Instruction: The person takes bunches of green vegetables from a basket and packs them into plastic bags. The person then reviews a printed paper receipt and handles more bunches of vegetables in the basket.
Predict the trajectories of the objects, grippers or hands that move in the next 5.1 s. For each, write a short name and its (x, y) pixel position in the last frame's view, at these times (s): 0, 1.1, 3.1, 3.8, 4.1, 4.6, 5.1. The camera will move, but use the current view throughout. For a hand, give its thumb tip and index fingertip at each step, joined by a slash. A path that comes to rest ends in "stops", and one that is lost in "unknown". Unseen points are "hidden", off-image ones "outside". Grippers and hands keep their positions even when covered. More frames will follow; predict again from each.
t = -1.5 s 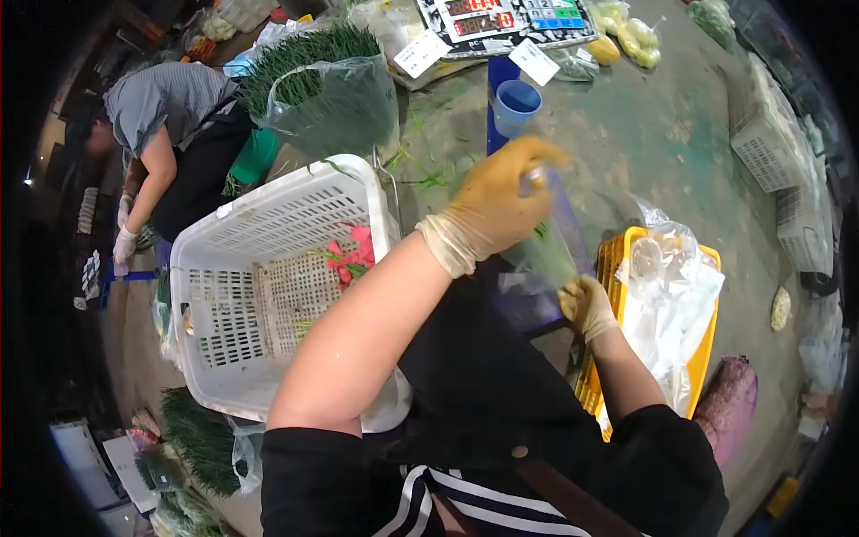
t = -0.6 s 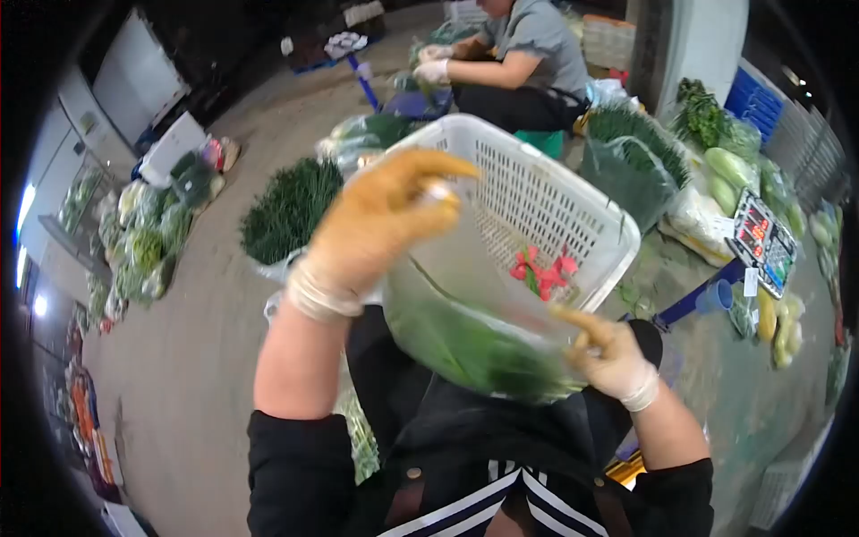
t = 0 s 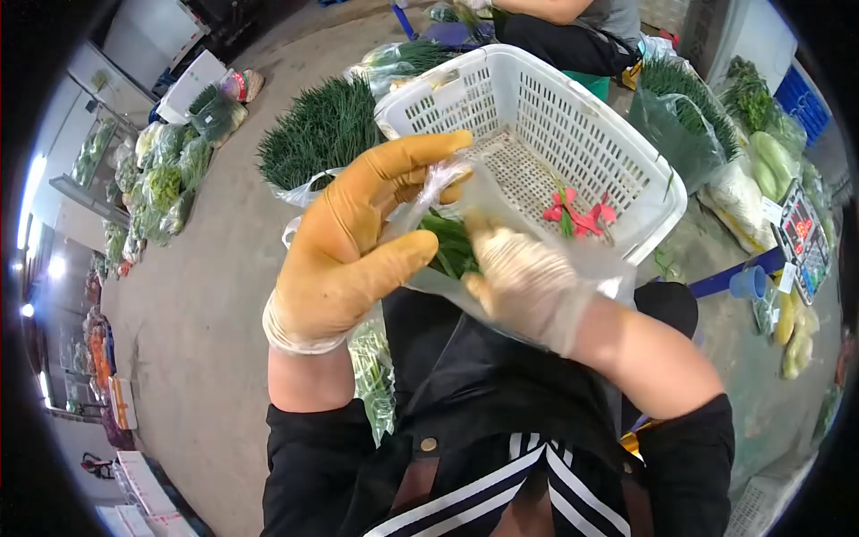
clear plastic bag of greens: (463, 262) (521, 330) (591, 328) (576, 294) (556, 286) (514, 308) (528, 320)
left hand: (438, 245)/(449, 140) (499, 333)/(568, 244) (568, 314)/(580, 305) (553, 314)/(571, 317) (553, 314)/(568, 315) (541, 338)/(549, 327) (527, 388)/(504, 376)
right hand: (478, 288)/(471, 232) (642, 348)/(620, 325) (602, 285)/(569, 273) (614, 280)/(603, 269) (582, 316)/(557, 280) (580, 293)/(573, 305) (594, 309)/(598, 315)

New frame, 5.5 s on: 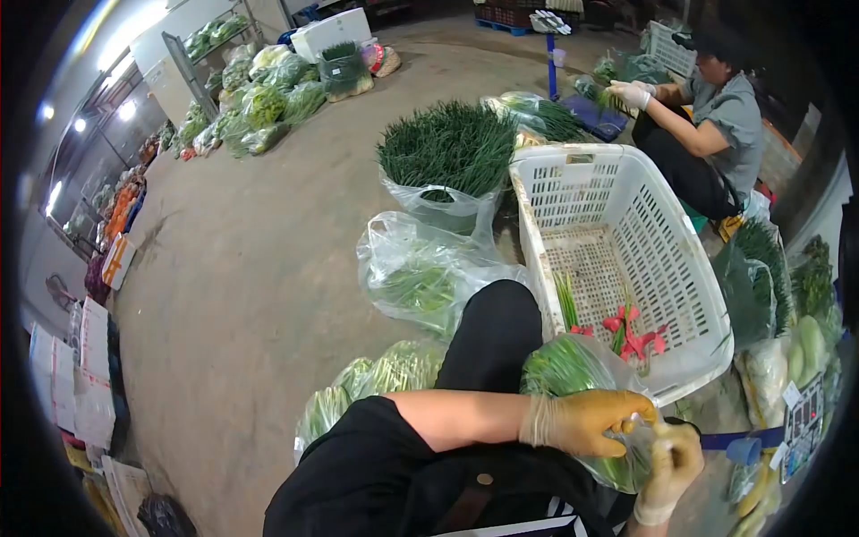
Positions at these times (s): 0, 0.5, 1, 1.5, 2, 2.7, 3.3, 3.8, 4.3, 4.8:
clear plastic bag of greens: (591, 400) (584, 397) (593, 401) (601, 379) (642, 431) (637, 443) (656, 436) (644, 403) (640, 392) (538, 420)
small white sticker label: (778, 455) (778, 455) (778, 455) (778, 455) (778, 455) (776, 454) (764, 438) (668, 436) (558, 444) (420, 426)
left hand: (622, 454)/(652, 421) (629, 436)/(657, 393) (616, 445)/(650, 421) (628, 425)/(660, 412) (609, 437)/(645, 421) (611, 440)/(628, 428) (638, 425)/(639, 414) (665, 371)/(647, 382) (673, 365)/(661, 387) (569, 389)/(578, 391)
right hand: (652, 449)/(662, 440) (633, 432)/(633, 429) (663, 429)/(662, 426) (618, 428)/(609, 422) (631, 440)/(626, 432) (772, 460)/(773, 453) (773, 452)/(776, 429) (625, 448)/(672, 411) (620, 413)/(674, 380) (575, 391)/(662, 340)

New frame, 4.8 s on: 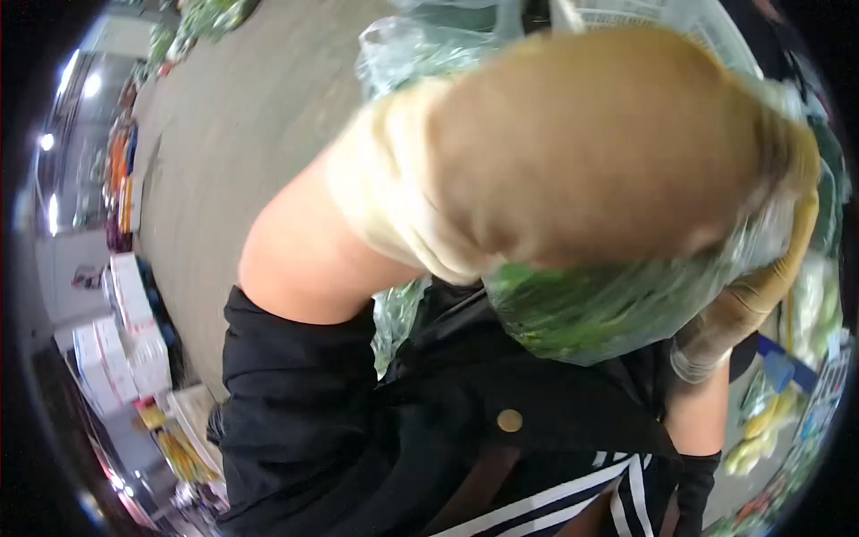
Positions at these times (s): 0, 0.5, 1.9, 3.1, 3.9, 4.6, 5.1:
clear plastic bag of greens: (631, 289) (270, 222) hidden hidden hidden hidden hidden
small white sticker label: (413, 308) (231, 260) hidden hidden hidden hidden hidden
blue paper strip of printed labels: hidden hidden hidden hidden hidden (478, 456) (505, 507)
bunch of green stalks with red band: hidden hidden (613, 141) (641, 142) stops
left hand: (720, 243)/(727, 250) (234, 227)/(257, 216) outside (692, 105)/(688, 106) (613, 133)/(600, 118) (619, 151)/(604, 140) (619, 150)/(603, 136)
right hand: (689, 240)/(811, 198) (727, 177)/(731, 146) (598, 162)/(626, 133) (766, 184)/(763, 168) (510, 452)/(504, 448) (486, 468)/(482, 460) (510, 530)/(511, 525)

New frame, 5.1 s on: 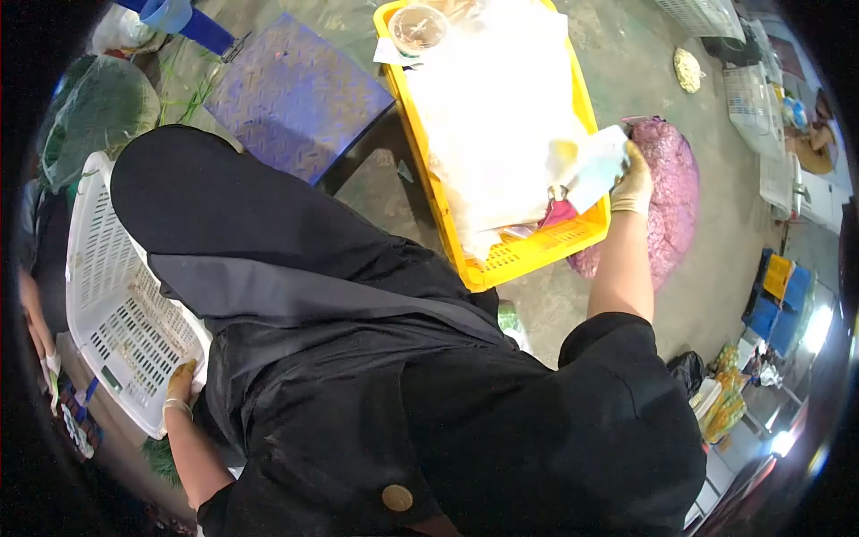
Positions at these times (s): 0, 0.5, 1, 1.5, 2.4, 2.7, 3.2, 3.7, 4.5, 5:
blue paper strip of printed labels: (596, 168) (227, 40) (137, 435) (129, 416) (129, 405) (130, 397) (133, 390) (134, 393) (138, 392) (140, 400)
left hand: (190, 360)/(196, 364) (189, 370)/(191, 375) (118, 425)/(130, 393) (114, 405)/(105, 384) (114, 398)/(111, 377) (117, 388)/(115, 370) (122, 376)/(123, 362) (122, 376)/(121, 362) (121, 379)/(120, 362) (120, 386)/(119, 368)
right hand: (631, 144)/(623, 140) (289, 64)/(276, 39) (127, 449)/(127, 452) (117, 432)/(118, 424) (142, 423)/(144, 421) (144, 422)/(146, 417) (137, 410)/(139, 415) (146, 421)/(146, 417) (154, 418)/(154, 412) (153, 424)/(156, 418)

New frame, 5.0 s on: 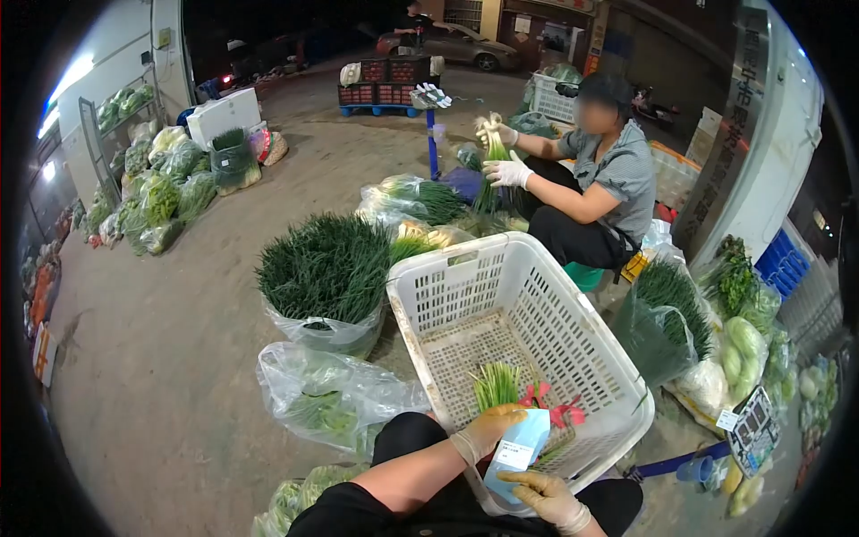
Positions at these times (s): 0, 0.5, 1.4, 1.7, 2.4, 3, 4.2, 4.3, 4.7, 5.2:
blue paper strip of printed labels: (517, 454) (551, 418) (600, 416) (607, 417) (613, 405) (604, 425) (585, 427) (588, 426) (595, 418) (594, 419)
left hand: (526, 412)/(534, 412) (534, 376)/(542, 374) (556, 452)/(577, 451) (551, 448)/(570, 447) (552, 454)/(557, 455) (564, 434)/(564, 454) (555, 424)/(560, 435) (556, 426)/(561, 435) (547, 419)/(550, 422) (545, 424)/(546, 426)
right hand: (513, 492)/(504, 480) (576, 454)/(568, 439) (621, 409)/(606, 396) (633, 408)/(616, 394) (645, 390)/(633, 372) (663, 396)/(660, 374) (650, 392)/(644, 379) (652, 393)/(647, 380) (662, 393)/(658, 382) (660, 398)/(655, 388)

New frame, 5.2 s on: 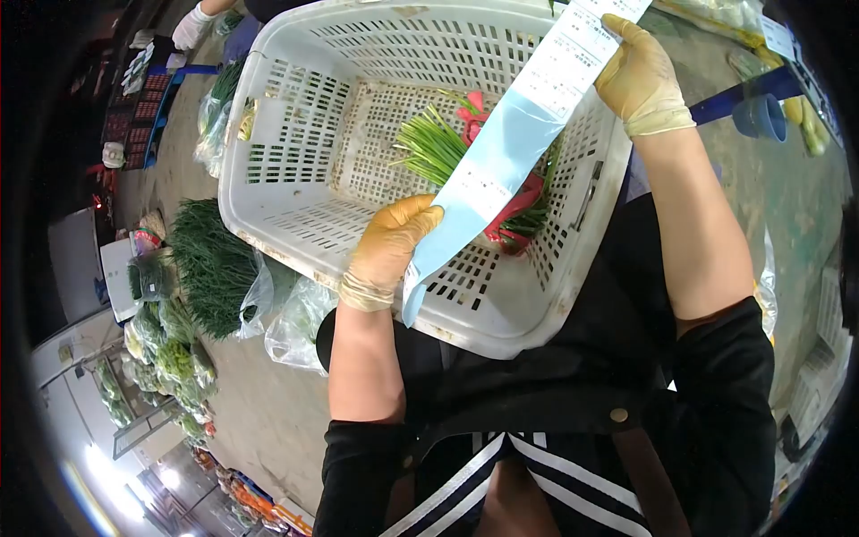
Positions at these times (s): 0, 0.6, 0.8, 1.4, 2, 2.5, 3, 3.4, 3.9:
blue paper strip of printed labels: (517, 134) (739, 282) (771, 385) hidden hidden hidden hidden hidden hidden
bunch of green stalks with red band: (450, 158) (450, 158) (450, 158) (450, 158) (450, 158) (450, 158) (450, 158) (437, 175) (449, 174)
left hand: (437, 213)/(449, 207) (439, 209)/(444, 199) (439, 220)/(443, 212) (403, 233)/(410, 220) (259, 203)/(271, 178) (225, 222)/(236, 197) (237, 220)/(238, 199) (240, 215)/(242, 194) (244, 214)/(245, 193)
right hand: (615, 20)/(593, 8) (812, 305)/(812, 283) (776, 429)/(778, 424) (687, 422)/(678, 418) (564, 181)/(553, 109) (452, 102)/(454, 95) (436, 99)/(439, 92) (411, 184)/(404, 133) (425, 166)/(421, 122)

